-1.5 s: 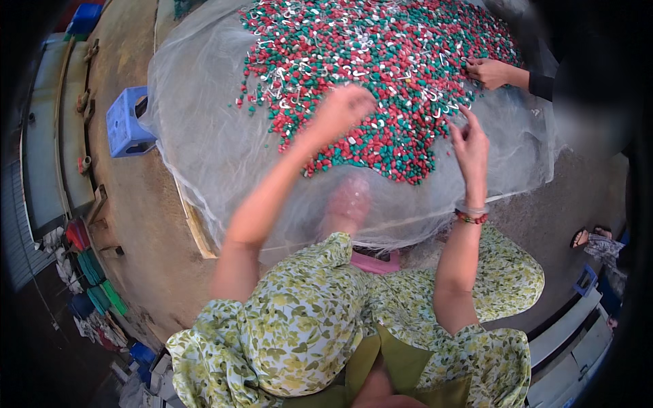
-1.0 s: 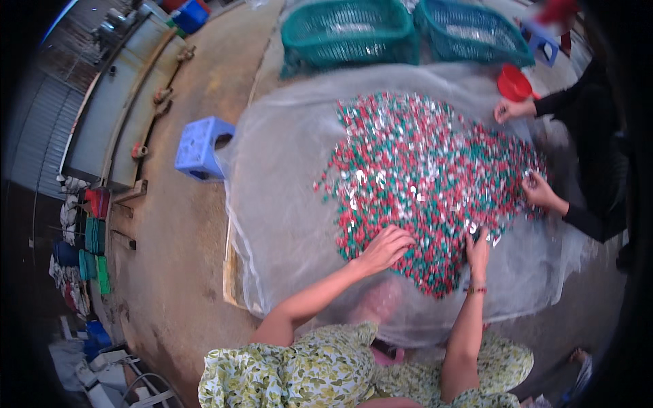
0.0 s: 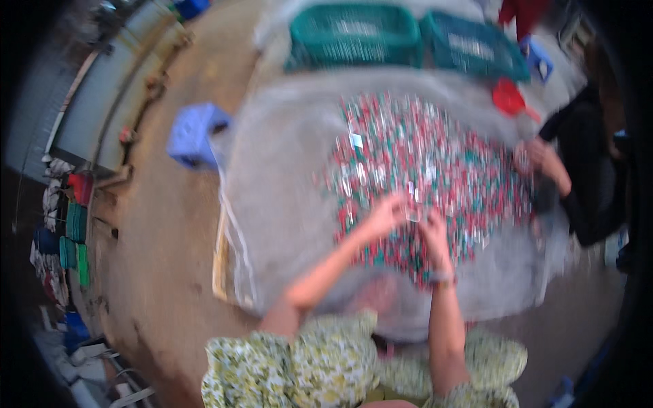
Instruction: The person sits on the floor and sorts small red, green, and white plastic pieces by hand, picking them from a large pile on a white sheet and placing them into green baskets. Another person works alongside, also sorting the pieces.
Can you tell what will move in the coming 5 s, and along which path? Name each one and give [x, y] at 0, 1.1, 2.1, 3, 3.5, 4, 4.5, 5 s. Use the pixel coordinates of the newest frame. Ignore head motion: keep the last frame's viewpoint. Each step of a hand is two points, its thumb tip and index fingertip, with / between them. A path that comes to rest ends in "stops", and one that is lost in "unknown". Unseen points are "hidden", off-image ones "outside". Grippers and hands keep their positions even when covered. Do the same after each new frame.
bunch of silver metal hooks: hidden hidden [436, 237] [420, 238] hidden hidden hidden hidden
left hand: [409, 217]/[410, 202] [398, 214]/[400, 212] [367, 59]/[348, 34] [417, 237]/[415, 229] [395, 234]/[395, 232] [387, 217]/[379, 212] [392, 218]/[378, 219] [378, 201]/[379, 205]
right hand: [418, 218]/[416, 208] [420, 230]/[420, 221] [439, 228]/[436, 225] [427, 235]/[419, 225] [417, 246]/[410, 237] [412, 224]/[416, 211] [405, 232]/[407, 223] [428, 216]/[426, 213]

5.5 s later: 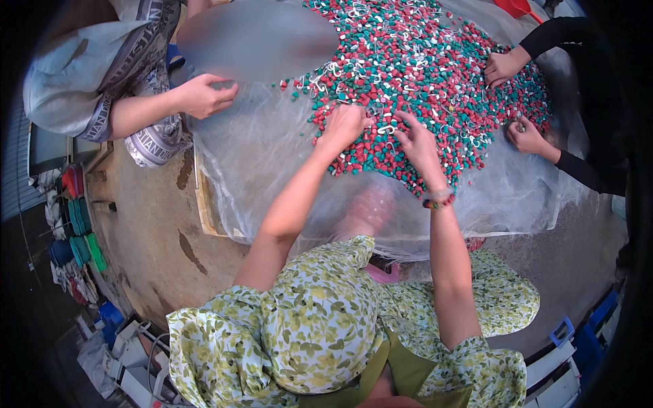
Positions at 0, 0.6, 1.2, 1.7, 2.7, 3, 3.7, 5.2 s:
bunch of silver metal hooks: hidden [426, 149] hidden hidden hidden hidden [441, 144] [414, 151]
left hand: [371, 123]/[359, 120] [381, 117]/[372, 111] [334, 90]/[339, 98] [359, 122]/[352, 117] [367, 96]/[361, 93] [363, 110]/[362, 106] [382, 110]/[377, 101] [378, 138]/[376, 125]
right hand: [398, 133]/[399, 115] [431, 144]/[430, 137] [399, 142]/[403, 143] [404, 141]/[404, 139] [439, 132]/[436, 124] [424, 132]/[426, 125] [446, 138]/[436, 118] [429, 133]/[412, 118]

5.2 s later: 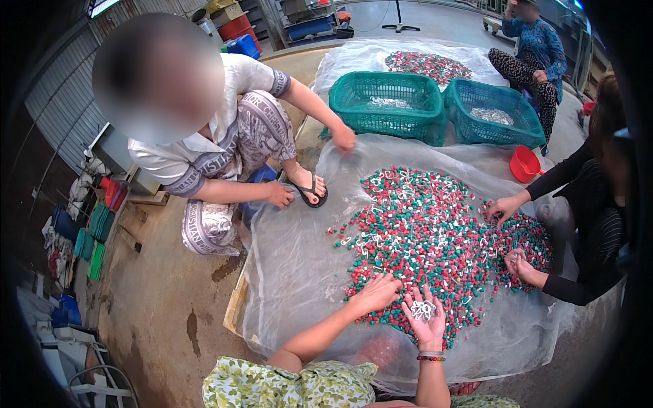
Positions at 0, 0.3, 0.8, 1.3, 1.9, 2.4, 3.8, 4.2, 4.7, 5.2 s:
bunch of silver metal hooks: [422, 310] [422, 309] [427, 310] [430, 312] [443, 312] [435, 311] [430, 309] [408, 315] stops
left hand: [396, 298]/[398, 288] [396, 302]/[399, 290] [406, 308]/[411, 298] [403, 326]/[410, 312] [378, 290]/[380, 285] [376, 289]/[379, 275] [369, 275]/[368, 272] [396, 287]/[399, 280] [365, 294]/[362, 288] [385, 296]/[382, 291]
right hand: [436, 297]/[426, 285] [434, 299]/[424, 285] [445, 299]/[431, 286] [444, 304]/[434, 286] [454, 309]/[449, 284] [439, 303]/[438, 287] [439, 297]/[428, 286] [422, 298]/[403, 292] [425, 302]/[413, 293] [429, 304]/[415, 297]

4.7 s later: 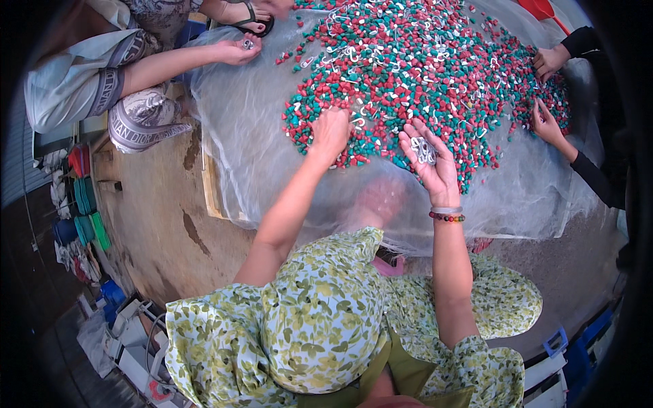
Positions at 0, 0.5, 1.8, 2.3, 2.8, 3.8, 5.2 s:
bunch of silver metal hooks: [423, 150] [418, 152] [439, 155] [426, 156] [424, 154] [455, 155] [430, 155]
left hand: [351, 127]/[346, 119] [378, 128]/[372, 121] [365, 114]/[361, 105] [351, 99]/[347, 95] [365, 99]/[361, 93] [376, 114]/[374, 108] [363, 80]/[355, 96]
right hand: [432, 134]/[414, 122] [438, 138]/[418, 127] [451, 137]/[435, 125] [437, 137]/[419, 126] [436, 136]/[417, 125] [466, 140]/[453, 124] [440, 136]/[425, 124]

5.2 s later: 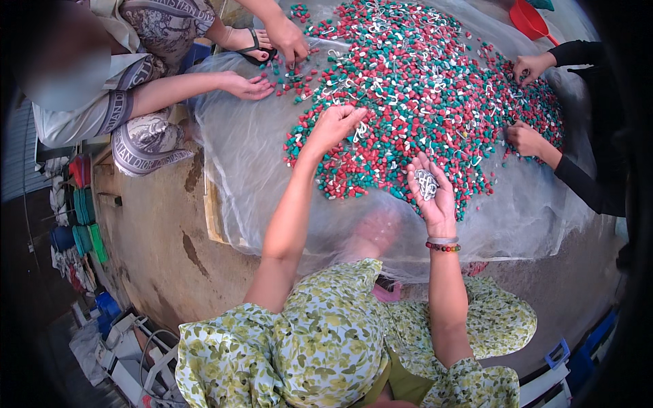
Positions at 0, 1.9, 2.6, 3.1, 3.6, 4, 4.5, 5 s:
bunch of silver metal hooks: [425, 184] [435, 182] [426, 179] [410, 175] hidden hidden hidden hidden
left hand: [361, 112]/[353, 127] [360, 171]/[357, 161] [393, 136]/[389, 130] [408, 163]/[413, 148] [339, 106]/[336, 92] [394, 155]/[395, 143] [441, 217]/[456, 214] [383, 165]/[386, 149]
right hand: [436, 165]/[421, 154] [445, 170]/[435, 155] [440, 164]/[421, 149] [414, 150]/[398, 141] outside [513, 102]/[501, 91] [488, 179]/[491, 169] [455, 186]/[464, 174]

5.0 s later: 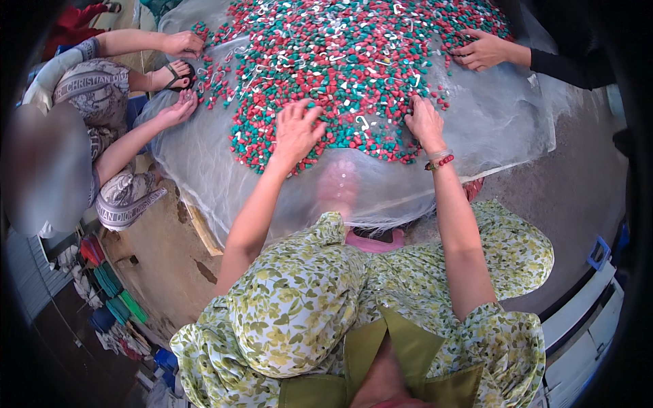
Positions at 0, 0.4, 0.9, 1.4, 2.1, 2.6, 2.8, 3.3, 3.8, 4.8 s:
left hand: [324, 125]/[319, 110] [347, 130]/[356, 125] [360, 129]/[358, 124] [356, 132]/[357, 125] [346, 131]/[351, 127] [297, 73]/[300, 79] [292, 70]/[299, 80] [309, 115]/[304, 112] [308, 110]/[306, 122] [323, 130]/[315, 122]
right hand: [410, 117]/[414, 101] [393, 113]/[393, 101] [423, 117]/[429, 105] [409, 116]/[415, 112] [423, 84]/[422, 77] [413, 86]/[424, 79] [373, 107]/[378, 93] [369, 115]/[367, 123] [379, 98]/[369, 98] [395, 88]/[390, 82]

